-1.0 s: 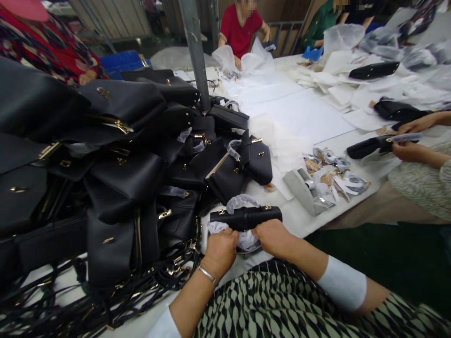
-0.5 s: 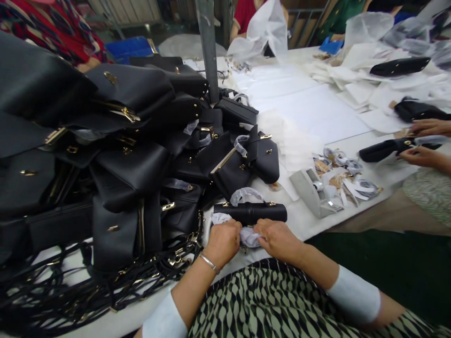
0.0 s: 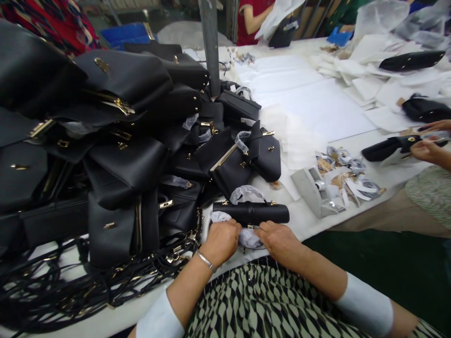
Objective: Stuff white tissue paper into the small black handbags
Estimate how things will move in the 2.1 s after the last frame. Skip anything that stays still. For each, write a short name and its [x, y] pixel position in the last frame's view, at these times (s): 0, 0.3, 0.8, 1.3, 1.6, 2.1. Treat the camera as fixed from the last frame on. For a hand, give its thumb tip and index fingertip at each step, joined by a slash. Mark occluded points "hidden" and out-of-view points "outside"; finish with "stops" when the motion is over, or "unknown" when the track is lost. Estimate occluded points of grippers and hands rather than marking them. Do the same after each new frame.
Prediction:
small black handbag with plastic-wrapped handle: [250, 217] [251, 218] [250, 220] [252, 222] [251, 220] [247, 225]
left hand: [236, 233]/[238, 236] [236, 235]/[239, 239] [215, 234]/[217, 225] [221, 231]/[226, 228] [215, 233]/[222, 231] [213, 235]/[217, 234]
right hand: [264, 237]/[257, 238] [266, 241]/[262, 244] [265, 240]/[252, 235] [252, 226]/[243, 212] [244, 226]/[236, 208] [240, 209]/[240, 209]

